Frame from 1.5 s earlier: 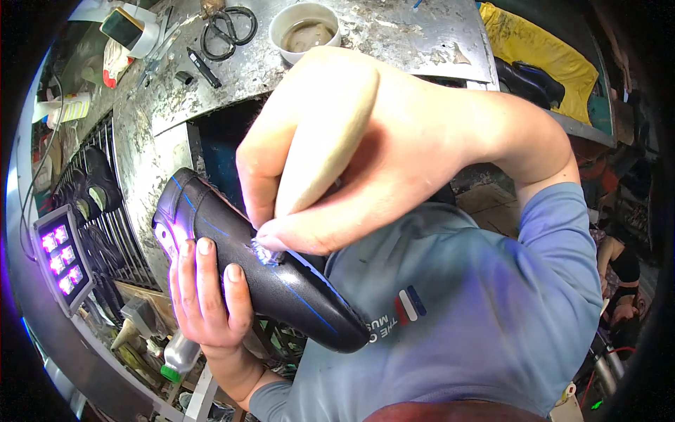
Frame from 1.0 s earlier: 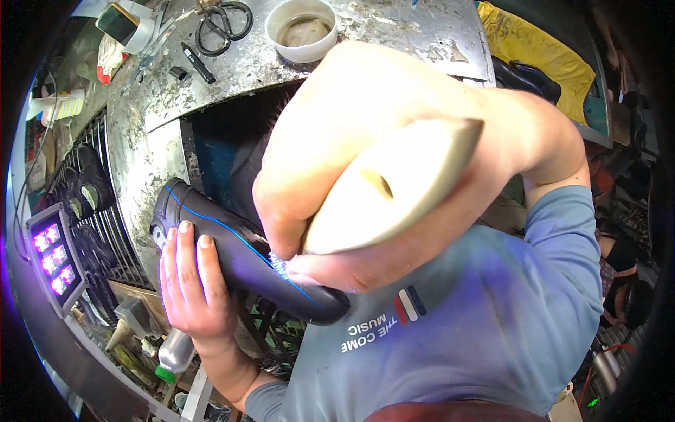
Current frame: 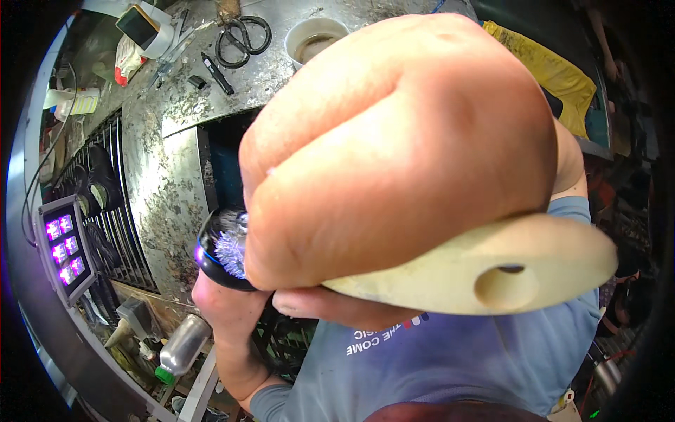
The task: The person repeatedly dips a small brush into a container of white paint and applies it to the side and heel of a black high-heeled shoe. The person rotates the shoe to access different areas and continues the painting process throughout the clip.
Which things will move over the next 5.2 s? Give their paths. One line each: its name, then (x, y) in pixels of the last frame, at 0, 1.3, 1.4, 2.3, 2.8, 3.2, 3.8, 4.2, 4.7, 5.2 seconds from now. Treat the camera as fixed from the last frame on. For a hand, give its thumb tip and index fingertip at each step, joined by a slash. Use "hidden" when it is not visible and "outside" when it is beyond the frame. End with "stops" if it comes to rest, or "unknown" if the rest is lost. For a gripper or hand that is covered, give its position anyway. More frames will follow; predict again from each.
small brush with cream handle: (406, 276) (318, 242) (320, 240) (335, 34) (305, 153) (290, 210) (320, 264) (329, 264) (343, 277) (396, 313)
black leather shoe with blue line: (221, 251) (256, 259) (259, 259) (269, 257) (270, 257) (271, 268) (229, 238) (225, 239) (216, 237) (216, 234)
left hand: (274, 261)/(235, 234) (243, 274)/(253, 227) (239, 270)/(250, 227) (216, 266)/(235, 235) (237, 265)/(248, 229) (241, 264)/(249, 229) (235, 261)/(237, 232) (223, 268)/(235, 242) (209, 261)/(226, 233) (216, 248)/(243, 214)
right hand: (343, 267)/(336, 243) (284, 251)/(279, 244) (287, 255)/(278, 246) (331, 40)/(335, 27) (275, 197)/(261, 172) (272, 239)/(262, 210) (317, 262)/(298, 237) (327, 257)/(310, 230) (349, 267)/(328, 239) (348, 260)/(327, 231)

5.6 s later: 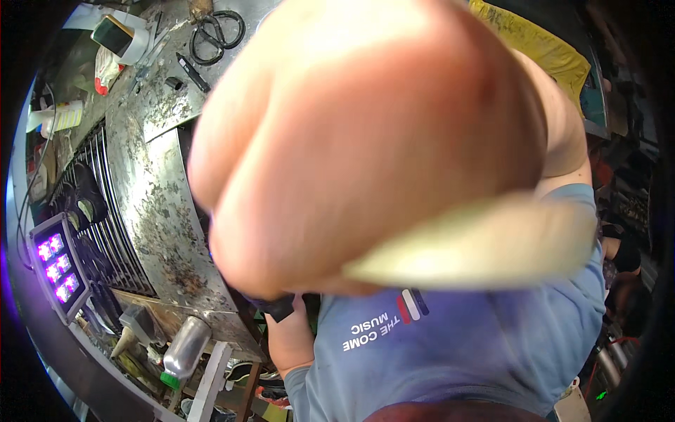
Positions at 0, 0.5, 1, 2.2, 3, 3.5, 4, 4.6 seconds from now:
small brush with cream handle: (432, 253) (290, 22) (282, 32) (287, 227) (296, 222) (296, 205) (284, 162) (328, 72)
black leather shoe with blue line: (272, 303) (254, 240) (241, 242) (235, 296) (261, 248) (302, 227) (381, 163) (194, 264)
left hand: (245, 242)/(269, 211) (274, 231)/(295, 202) (273, 228)/(293, 200) (291, 220)/(301, 210) (287, 226)/(298, 220) (293, 235)/(308, 227) (286, 259)/(304, 235) (174, 293)/(182, 260)
right hand: (314, 254)/(283, 218) (286, 27)/(290, 15) (261, 67)/(257, 57) (262, 271)/(240, 243) (281, 262)/(249, 261) (275, 248)/(247, 243) (274, 204)/(244, 192) (320, 101)/(293, 81)

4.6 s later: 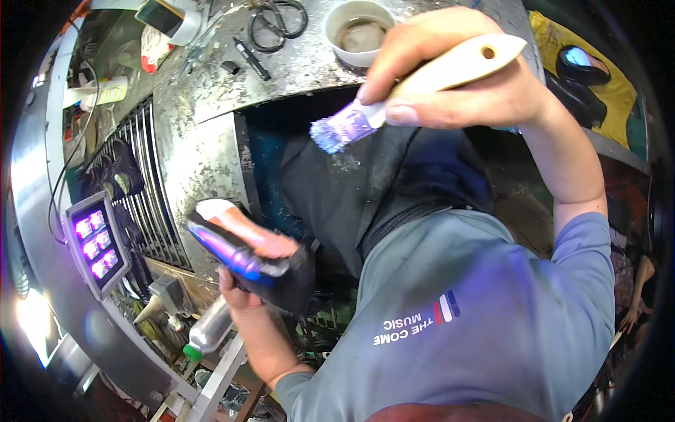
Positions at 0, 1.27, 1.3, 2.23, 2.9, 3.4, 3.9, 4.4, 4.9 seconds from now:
small brush with cream handle: (417, 90) (433, 56) (445, 56) (604, 54) (423, 142) (364, 9) (346, 22) (369, 11) (425, 142)
black leather shoe with blue line: (251, 255) (120, 184) (125, 189) (139, 169) stops
black leather shoe with blue line: (582, 65) (582, 65) (582, 65) (599, 53) (334, 162) (318, 234) (312, 235) (284, 242) (306, 267)
left hand: (217, 270)/(229, 238) (149, 174)/(132, 180) (152, 182)/(135, 186) (312, 209)/(293, 192) (401, 189)/(340, 143) (303, 271)/(316, 224) (315, 248)/(310, 214) (309, 207)/(274, 191) (278, 268)/(271, 265)
right hand: (404, 118)/(380, 93) (410, 75)/(393, 49) (417, 73)/(400, 45) (595, 56)/(603, 47) (401, 208)/(423, 147) (352, 26)/(365, 14) (355, 39)/(357, 28) (347, 25)/(347, 11) (399, 193)/(373, 160)

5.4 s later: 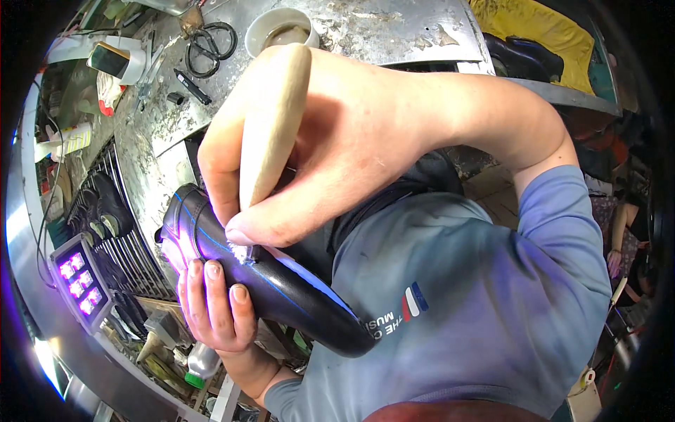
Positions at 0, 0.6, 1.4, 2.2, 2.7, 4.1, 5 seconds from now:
small brush with cream handle: (264, 158) (329, 205) (408, 272) (270, 239) (273, 236) (288, 8) (284, 237)
black leather shoe with blue line: (264, 276) (256, 269) (216, 262) (233, 265) (253, 266) (264, 255) (249, 251)
left hand: (234, 286)/(232, 282) (224, 264)/(201, 247) (254, 259)/(201, 237) (296, 287)/(259, 263) (264, 292)/(255, 247) (221, 272)/(235, 234) (234, 267)/(240, 233)
right hand: (261, 246)/(245, 215) (318, 270)/(298, 240) (427, 280)/(415, 253) (232, 266)/(216, 239) (236, 255)/(232, 236) (269, 20)/(268, 12) (276, 255)/(269, 234)

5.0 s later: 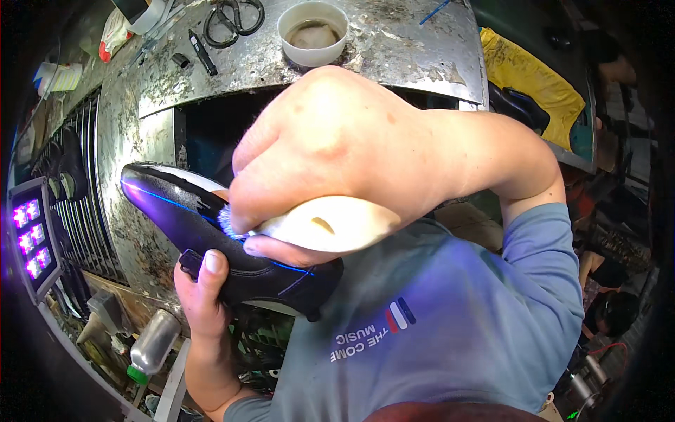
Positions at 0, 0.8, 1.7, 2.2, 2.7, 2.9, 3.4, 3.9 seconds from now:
small brush with cream handle: (295, 225) (329, 282) (374, 309) (401, 331) (457, 354) (428, 198) (318, 9) (330, 11)
black leather shoe with blue line: (227, 241) (218, 240) (200, 217) (200, 219) (195, 198) (245, 258) (245, 233) (237, 233)
left hand: (210, 254)/(218, 219) (199, 248)/(206, 232) (181, 244)/(206, 208) (180, 234)/(207, 199) (194, 231)/(233, 196) (209, 230)/(245, 198) (236, 245)/(292, 200) (237, 230)/(287, 198)
right hand: (282, 244)/(279, 219) (316, 269)/(302, 256) (323, 266)/(328, 237) (336, 270)/(330, 243) (362, 299)/(347, 270) (403, 267)/(375, 225) (309, 18)/(308, 6) (315, 13)/(316, 3)

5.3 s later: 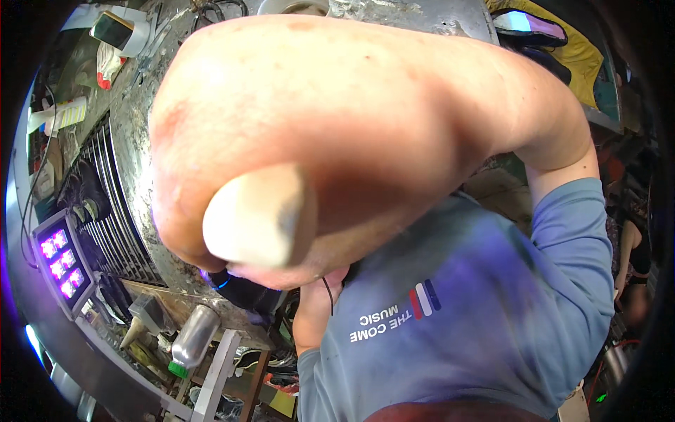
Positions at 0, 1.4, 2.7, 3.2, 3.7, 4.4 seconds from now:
small brush with cream handle: (248, 222) (298, 139) (314, 6) outside (529, 11) (529, 1)
black leather shoe with blue line: (248, 293) (257, 261) (104, 183) (94, 194) (99, 184) (99, 184)
black leather shoe with white underside: (529, 28) (529, 28) (529, 28) (529, 28) (519, 29) (428, 19)
left hand: (292, 214)/(318, 188) (291, 242)/(307, 210) (103, 180)/(90, 192) (118, 197)/(104, 201) (179, 245)/(162, 240) (339, 161)/(281, 114)
right hand: (242, 243)/(225, 217) (254, 194)/(237, 181) (308, 22)/(300, 7) outside (532, 43)/(523, 13) (489, 85)/outside

